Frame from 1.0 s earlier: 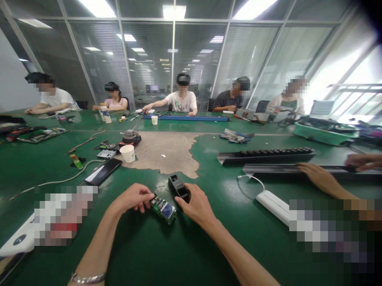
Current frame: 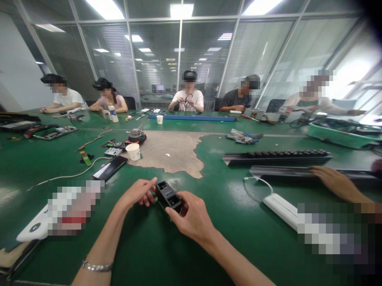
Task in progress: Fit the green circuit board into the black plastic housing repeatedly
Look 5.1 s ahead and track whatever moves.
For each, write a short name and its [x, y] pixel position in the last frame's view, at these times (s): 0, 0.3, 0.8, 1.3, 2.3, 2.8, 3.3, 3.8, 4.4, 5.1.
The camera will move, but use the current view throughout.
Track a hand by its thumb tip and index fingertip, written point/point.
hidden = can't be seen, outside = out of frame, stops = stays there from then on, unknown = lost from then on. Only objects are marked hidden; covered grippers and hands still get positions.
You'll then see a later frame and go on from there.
black plastic housing: [169, 198] [169, 202] [164, 203] [162, 206] [182, 189] [178, 187] [163, 195] [162, 201] [164, 203] [178, 185]
left hand: [158, 178]/[157, 191] [161, 183]/[158, 193] [161, 184]/[157, 194] [158, 182]/[155, 192] [159, 190]/[156, 196] [158, 183]/[156, 193] [154, 176]/[154, 189] [158, 182]/[155, 192] [156, 179]/[153, 190] [157, 184]/[153, 193]
right hand: [171, 208]/[175, 199] [168, 213]/[174, 196] [162, 218]/[166, 203] [161, 217]/[164, 213] [179, 199]/[187, 187] [178, 196]/[181, 190] [164, 208]/[167, 198] [162, 214]/[167, 199] [164, 214]/[166, 205] [180, 193]/[182, 184]

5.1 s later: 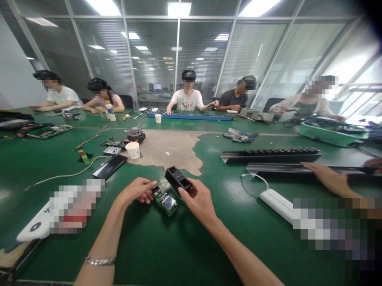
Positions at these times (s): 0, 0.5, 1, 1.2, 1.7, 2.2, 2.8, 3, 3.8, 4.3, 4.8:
black plastic housing: [180, 182] [181, 186] [179, 186] [174, 190] [170, 191] [168, 192] [168, 195] [169, 197] [176, 183] [181, 186] [170, 192]
left hand: [159, 181]/[155, 191] [163, 187]/[160, 193] [163, 187]/[159, 193] [161, 186]/[158, 191] [159, 175]/[157, 187] [159, 175]/[158, 188] [162, 182]/[156, 192] [163, 186]/[158, 189] [158, 177]/[156, 188] [164, 188]/[161, 191] [162, 186]/[160, 191]
right hand: [182, 189]/[184, 181] [181, 194]/[186, 184] [180, 191]/[183, 190] [177, 198]/[179, 194] [174, 202]/[176, 192] [170, 206]/[173, 190] [170, 206]/[173, 192] [170, 206]/[174, 195] [180, 193]/[181, 184] [182, 195]/[185, 185] [175, 200]/[175, 191]

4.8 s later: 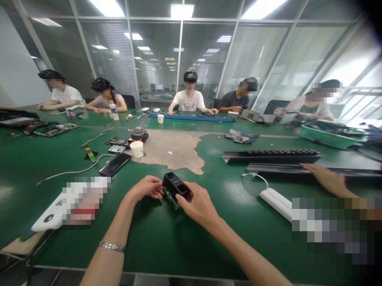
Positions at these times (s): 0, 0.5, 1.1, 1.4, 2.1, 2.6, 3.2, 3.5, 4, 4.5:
black plastic housing: [176, 188] [170, 193] [171, 203] [170, 205] [180, 191] [187, 202] [174, 202] [169, 207] [169, 205] [186, 197]
left hand: [168, 182]/[166, 188] [164, 176]/[162, 186] [169, 186]/[165, 193] [164, 185]/[163, 191] [160, 189]/[163, 191] [164, 199]/[165, 195] [164, 198]/[164, 195] [155, 195]/[158, 191] [157, 200]/[162, 194] [159, 198]/[161, 193]
right hand: [181, 195]/[180, 187] [176, 202]/[176, 188] [171, 211]/[177, 197] [173, 214]/[178, 199] [184, 203]/[192, 188] [192, 210]/[196, 198] [176, 213]/[181, 197] [172, 215]/[175, 202] [173, 217]/[179, 200] [189, 207]/[194, 193]

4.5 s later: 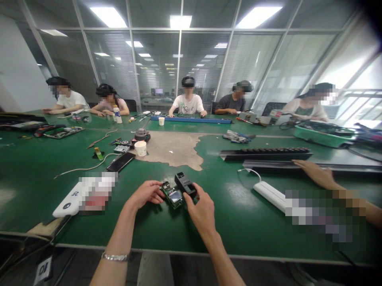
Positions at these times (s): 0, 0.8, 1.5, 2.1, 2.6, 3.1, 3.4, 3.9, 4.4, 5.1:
black plastic housing: [186, 186] [181, 186] [172, 194] [173, 192] [191, 184] [191, 188] [182, 187] [176, 191] stops
left hand: [162, 188]/[163, 184] [163, 189]/[165, 186] [161, 188]/[165, 184] [164, 186]/[165, 185] [165, 184]/[165, 185] [164, 185]/[164, 186] [165, 185]/[166, 187] [164, 180]/[165, 188] [162, 177]/[165, 193] [161, 176]/[165, 188]
right hand: [188, 194]/[193, 183] [186, 194]/[191, 184] [175, 200]/[177, 190] [176, 202]/[180, 189] [194, 191]/[199, 181] [194, 193]/[199, 184] [188, 197]/[194, 186] [182, 204]/[185, 189] [178, 203]/[181, 188] [178, 203]/[183, 189]

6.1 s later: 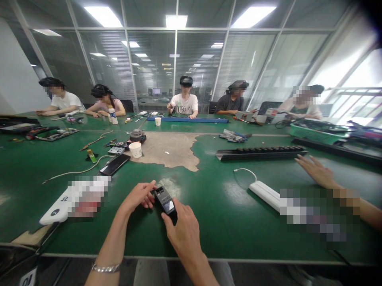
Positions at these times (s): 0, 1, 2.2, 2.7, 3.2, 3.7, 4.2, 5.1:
black plastic housing: [165, 203] [183, 194] [166, 196] [164, 200] [171, 188] [183, 194] [174, 192] [165, 197]
left hand: [157, 181]/[158, 189] [161, 187]/[158, 197] [154, 178]/[158, 194] [153, 178]/[157, 188] [154, 180]/[157, 190] [160, 187]/[158, 194] [157, 181]/[158, 190] [153, 178]/[158, 188]
right hand: [169, 214]/[172, 199] [186, 201]/[189, 189] [170, 207]/[173, 192] [169, 213]/[171, 197] [175, 201]/[182, 186] [185, 201]/[191, 188] [178, 202]/[183, 189] [169, 211]/[171, 196]

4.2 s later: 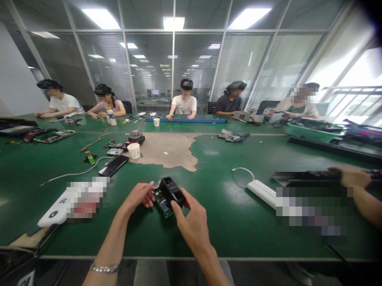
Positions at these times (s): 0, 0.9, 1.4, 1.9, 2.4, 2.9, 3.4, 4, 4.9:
black plastic housing: [172, 192] [163, 197] [163, 201] [170, 189] [183, 194] [176, 192] [165, 197] [164, 204] [183, 195]
right hand: [176, 202]/[181, 189] [168, 211]/[169, 196] [165, 212]/[171, 197] [173, 200]/[181, 186] [183, 202]/[192, 190] [179, 204]/[184, 192] [166, 209]/[170, 197] [165, 214]/[170, 203] [183, 203]/[191, 192]

